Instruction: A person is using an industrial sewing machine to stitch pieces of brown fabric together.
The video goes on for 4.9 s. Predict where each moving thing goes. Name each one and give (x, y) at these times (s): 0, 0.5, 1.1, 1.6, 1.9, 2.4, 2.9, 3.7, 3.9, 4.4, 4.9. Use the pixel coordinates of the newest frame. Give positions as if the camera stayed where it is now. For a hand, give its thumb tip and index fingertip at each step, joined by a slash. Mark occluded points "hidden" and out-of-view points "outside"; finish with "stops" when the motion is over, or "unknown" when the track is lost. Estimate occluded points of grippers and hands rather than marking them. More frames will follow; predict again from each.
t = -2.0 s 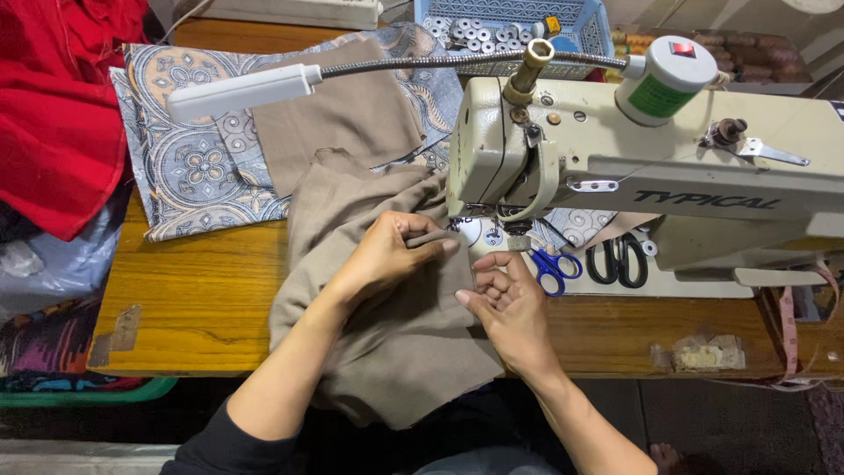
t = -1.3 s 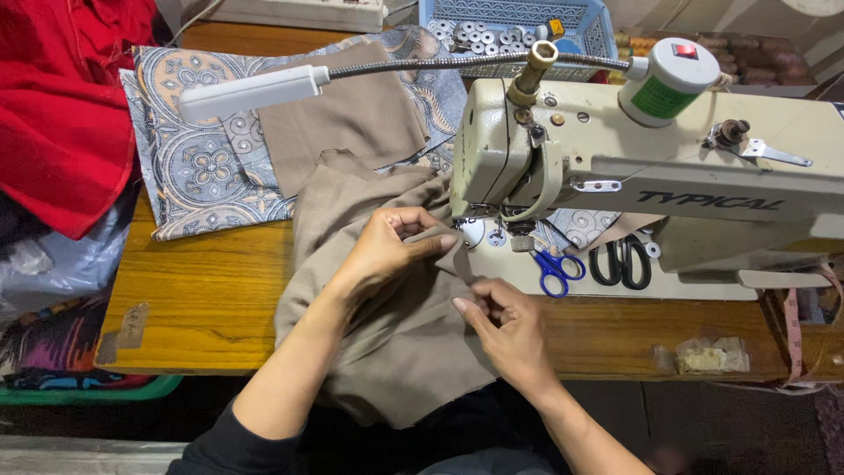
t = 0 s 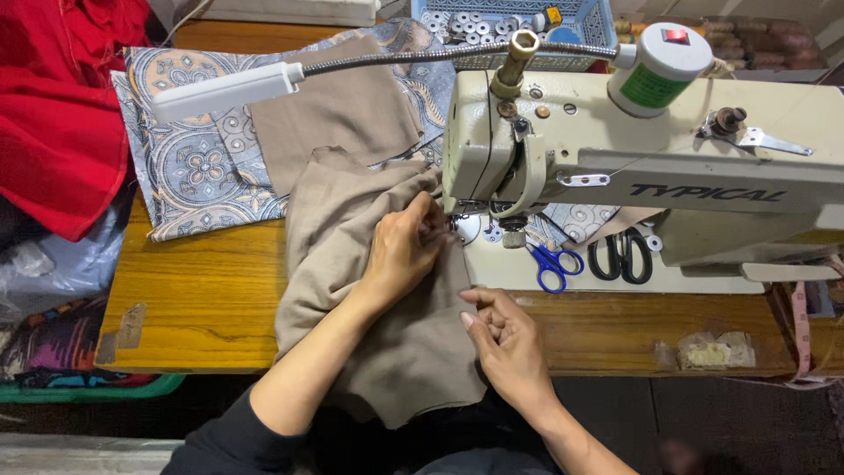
large brown fabric garment: (374, 288) (372, 287) (369, 282) stops
left hand: (450, 239)/(435, 222) (445, 241)/(445, 233) (461, 277)/(456, 232) (458, 274)/(459, 234) (457, 273)/(459, 233) (456, 272)/(460, 232) (457, 266)/(446, 243) (446, 264)/(458, 255) (444, 303)/(451, 299) (454, 335)/(453, 341) (436, 330)/(425, 348)
right hand: (466, 315)/(460, 298) (466, 319)/(459, 298) (470, 316)/(463, 292) (468, 315)/(461, 289) (468, 314)/(460, 288) (463, 314)/(457, 290) (459, 312)/(454, 284) (459, 303)/(472, 274) (462, 313)/(469, 309) (491, 314)/(484, 292) (453, 360)/(452, 361)

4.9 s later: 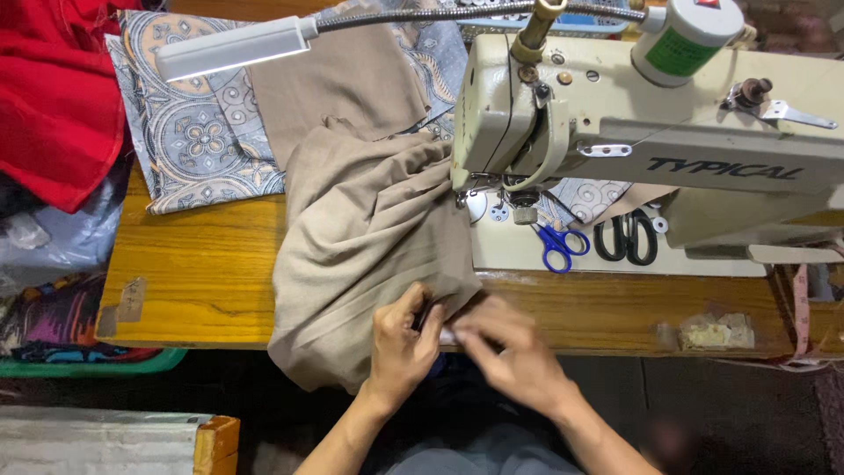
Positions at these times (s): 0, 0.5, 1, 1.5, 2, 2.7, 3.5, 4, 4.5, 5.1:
left hand: (439, 303)/(428, 321) (442, 322)/(446, 318) (446, 324)/(456, 314) (446, 350)/(471, 302) (419, 331)/(464, 293) (423, 319)/(462, 277) (434, 302)/(468, 279) (436, 307)/(458, 297) (433, 298)/(458, 276) (439, 286)/(449, 283)
right hand: (455, 332)/(454, 334) (455, 314)/(446, 284) (464, 327)/(450, 311) (482, 356)/(472, 347) (473, 346)/(457, 342) (471, 339)/(457, 333) (466, 315)/(456, 310) (472, 305)/(462, 302) (471, 296)/(459, 288) (461, 279)/(455, 276)

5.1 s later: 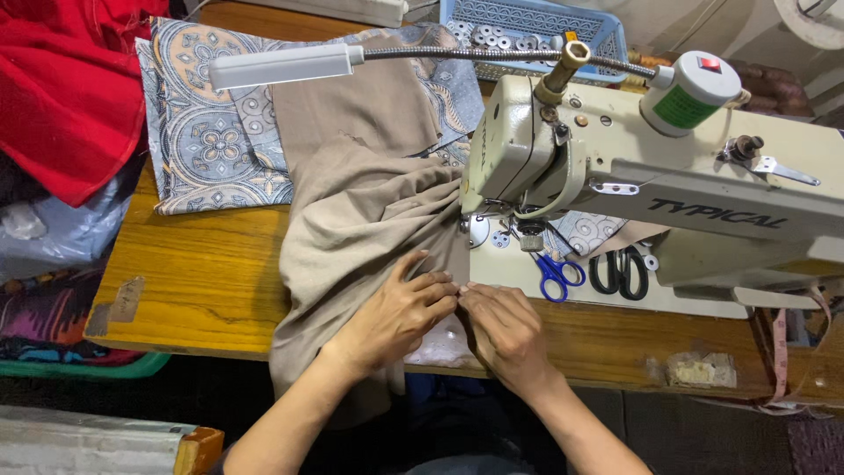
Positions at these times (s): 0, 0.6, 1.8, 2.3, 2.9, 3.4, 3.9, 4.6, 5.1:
large brown fabric garment: (371, 257) (369, 256) (362, 250) (358, 248) (355, 244) (354, 242) (354, 242) (370, 263) (384, 264)
left hand: (443, 309)/(453, 307) (442, 299)/(453, 295) (435, 278)/(455, 267) (439, 266)/(454, 254) (429, 254)/(457, 241) (424, 240)/(456, 230) (425, 236)/(460, 221) (460, 233)/(465, 238) (445, 324)/(432, 318)
right hand: (466, 304)/(461, 300) (467, 296)/(458, 290) (467, 285)/(466, 266) (465, 285)/(464, 254) (467, 286)/(466, 255) (466, 286)/(466, 255) (466, 286)/(466, 255) (413, 337)/(417, 328) (467, 349)/(460, 316)

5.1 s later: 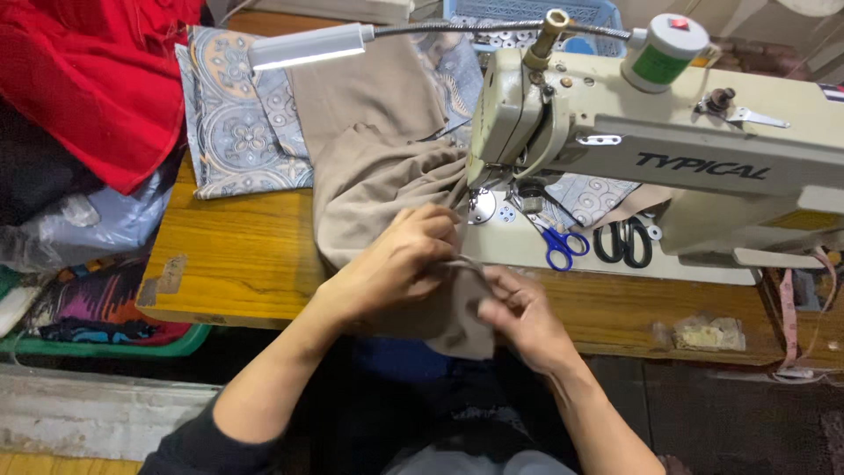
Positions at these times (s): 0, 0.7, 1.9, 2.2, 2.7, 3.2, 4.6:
large brown fabric garment: (396, 230) (402, 277) (382, 262) stops
left hand: (452, 280)/(440, 275) (422, 249)/(427, 227) (489, 270)/(478, 268) (487, 256)/(471, 261) (478, 246)/(467, 248) (465, 242)/(466, 242) (464, 227)/(461, 213)
right hand: (474, 305)/(467, 279) (496, 327)/(486, 321) (487, 281)/(499, 254) (477, 285)/(494, 256) (456, 299)/(477, 267) (472, 309)/(476, 281) (475, 246)/(466, 238)

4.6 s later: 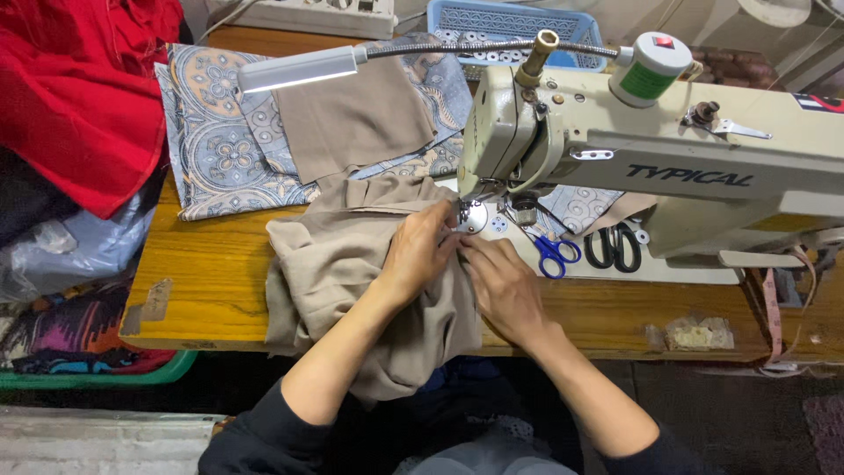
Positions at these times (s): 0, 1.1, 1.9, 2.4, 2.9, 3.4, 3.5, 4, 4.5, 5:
left hand: (456, 240)/(453, 226) (459, 266)/(460, 227) (459, 264)/(461, 229) (459, 263)/(460, 228) (429, 257)/(423, 233) (437, 263)/(426, 238) (429, 259)/(420, 232) (413, 237)/(405, 202) (443, 277)/(456, 271) (449, 283)/(461, 275)
right hand: (469, 259)/(459, 252) (469, 261)/(465, 238) (468, 262)/(464, 235) (468, 262)/(464, 232) (460, 294)/(481, 281) (451, 297)/(477, 276) (459, 299)/(484, 279) (456, 301)/(473, 284) (468, 311)/(453, 297) (470, 319)/(460, 315)

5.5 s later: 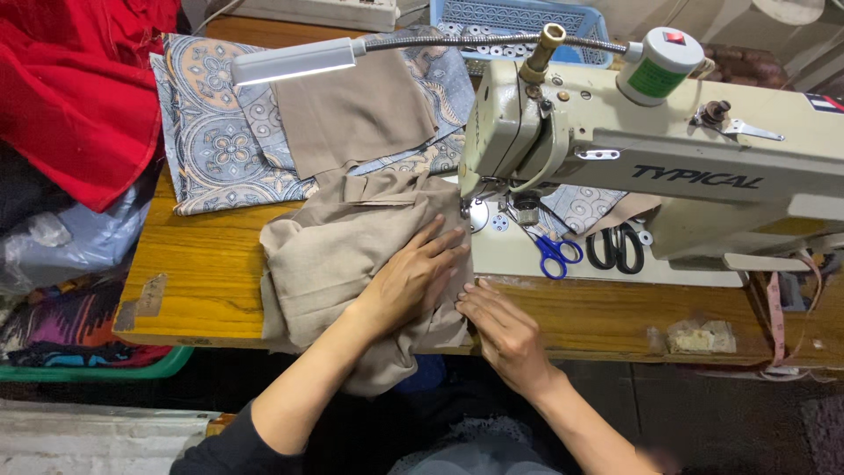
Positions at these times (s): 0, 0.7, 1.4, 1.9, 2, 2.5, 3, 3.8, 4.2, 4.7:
large brown fabric garment: (363, 273) (363, 270) (363, 264) (365, 264) (369, 264) (370, 266) (371, 260) (365, 265) (366, 265) (377, 256)
left hand: (449, 269)/(468, 254) (453, 257)/(454, 236) (452, 240)/(454, 224) (460, 274)/(460, 260) (460, 309)/(453, 291) (410, 308)/(428, 295) (456, 310)/(454, 313) (456, 324)/(456, 328) (454, 319)/(458, 321) (456, 291)/(476, 277)
right hand: (477, 311)/(457, 306) (465, 299)/(453, 292) (467, 279)/(455, 276) (472, 268)/(468, 271) (473, 272)/(459, 269) (468, 292)/(475, 274) (464, 313)/(475, 285) (464, 328)/(471, 294) (471, 323)/(461, 292) (472, 304)/(469, 309)

